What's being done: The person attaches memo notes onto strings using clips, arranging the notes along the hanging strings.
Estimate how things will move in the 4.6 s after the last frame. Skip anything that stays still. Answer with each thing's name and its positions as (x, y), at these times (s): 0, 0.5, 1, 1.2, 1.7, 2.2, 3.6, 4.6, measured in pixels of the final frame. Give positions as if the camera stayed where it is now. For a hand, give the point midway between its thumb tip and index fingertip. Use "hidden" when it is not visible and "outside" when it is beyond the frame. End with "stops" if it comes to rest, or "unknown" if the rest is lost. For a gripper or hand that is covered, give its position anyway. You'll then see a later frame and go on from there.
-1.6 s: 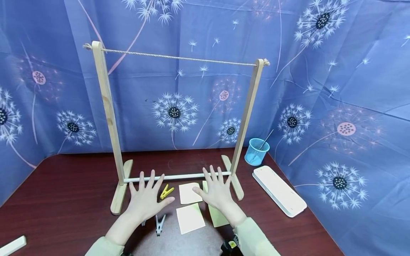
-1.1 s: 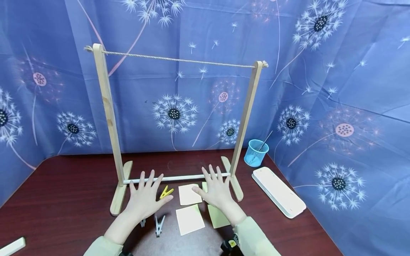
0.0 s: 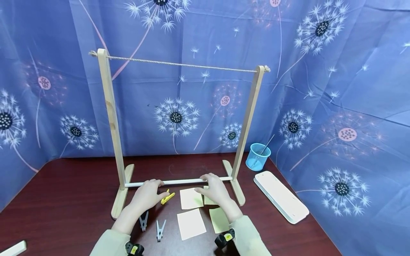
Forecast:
yellow clothespin: (168, 198) (168, 198) (168, 198) (168, 198) (169, 195) (169, 195) (170, 193) (171, 185)
yellow memo note: (209, 198) (209, 198) (209, 198) (209, 198) (212, 195) (214, 195) (214, 191) (214, 187)
left hand: (168, 189) (170, 192) (171, 195) (171, 195) (171, 197) (172, 197) (172, 194) (175, 184)
right hand: (200, 184) (208, 185) (213, 191) (215, 192) (217, 193) (217, 193) (218, 187) (218, 186)

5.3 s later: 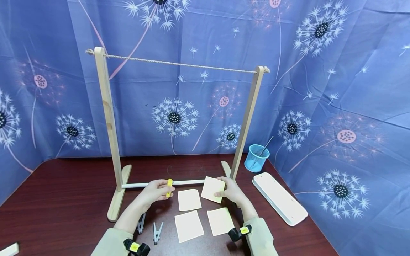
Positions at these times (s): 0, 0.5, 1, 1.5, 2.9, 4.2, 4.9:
yellow clothespin: (169, 188) (169, 189) (173, 189) (177, 182) (206, 112) (242, 52) (239, 59)
yellow memo note: (213, 189) (213, 191) (213, 190) (215, 186) (226, 126) (234, 91) (231, 93)
left hand: (174, 186) (176, 186) (179, 185) (183, 181) (212, 113) (248, 45) (245, 50)
right hand: (216, 187) (217, 188) (217, 188) (219, 185) (234, 124) (244, 87) (241, 90)

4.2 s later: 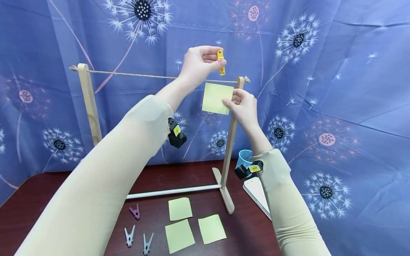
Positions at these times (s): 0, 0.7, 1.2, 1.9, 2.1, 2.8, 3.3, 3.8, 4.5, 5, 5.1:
yellow clothespin: (221, 63) (218, 69) (219, 72) (219, 79) stops
left hand: (227, 56) (224, 60) (226, 64) (226, 70) (226, 71) (228, 71) (227, 72) (223, 72) (213, 90) (190, 135) (186, 144)
right hand: (226, 95) (224, 97) (223, 98) (223, 95) (224, 94) (224, 94) (223, 100) (222, 107) (214, 128) (201, 152) (199, 158)

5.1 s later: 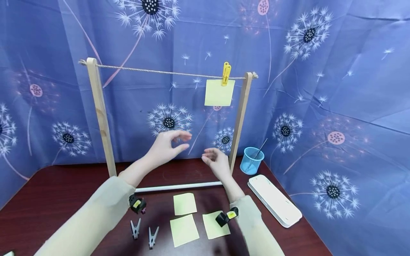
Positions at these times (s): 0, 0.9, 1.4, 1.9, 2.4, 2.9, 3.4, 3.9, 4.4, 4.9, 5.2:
purple clothespin: (143, 210) (143, 210) (143, 210) (143, 210) (143, 210) (140, 205) (140, 206) (142, 206) (145, 202) (145, 192) (145, 190)
left hand: (192, 140) (159, 184) (150, 194) (144, 198) (144, 202) (144, 203) (144, 206) (143, 207) (146, 202) (146, 192) (146, 190)
right hand: (205, 154) (193, 184) (191, 191) (190, 196) stops

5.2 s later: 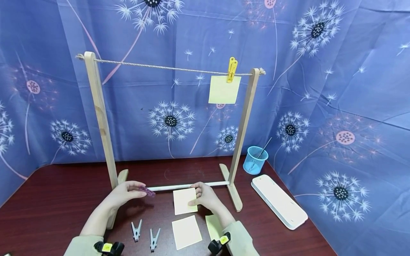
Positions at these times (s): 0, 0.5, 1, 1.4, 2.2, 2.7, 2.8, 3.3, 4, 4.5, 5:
purple clothespin: (147, 191) (147, 192) (150, 192) (151, 192) (158, 192) (160, 184) (160, 182) (163, 170) (169, 148) (176, 117) (189, 94)
yellow memo note: (185, 201) (185, 200) (184, 200) (184, 200) (185, 197) (189, 190) (188, 188) (190, 176) (189, 158) (188, 135) (189, 119)
left hand: (147, 190) (148, 185) (152, 185) (153, 185) (161, 187) (162, 179) (162, 177) (167, 167) (174, 147) (182, 117) (196, 92)
right hand: (192, 197) (191, 199) (191, 199) (190, 199) (193, 196) (196, 189) (195, 187) (198, 176) (195, 156) (194, 133) (196, 117)

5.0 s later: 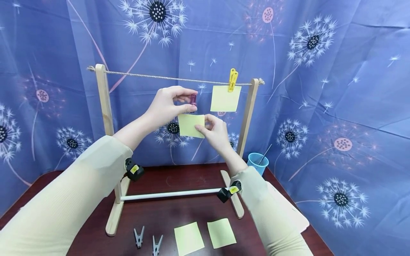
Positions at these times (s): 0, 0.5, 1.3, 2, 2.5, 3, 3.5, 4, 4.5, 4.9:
purple clothespin: (193, 102) (203, 80) (201, 61) (202, 70) (201, 76) stops
yellow memo note: (192, 126) (197, 109) (197, 101) (197, 102) (197, 101) (198, 99) (197, 98) (197, 97) stops
left hand: (199, 100) (207, 75) (206, 53) (207, 61) (208, 65) (208, 69) stops
right hand: (198, 123) (204, 106) (205, 97) (206, 97) (205, 97) (206, 96) (205, 94) (205, 95) (206, 100) (208, 103)

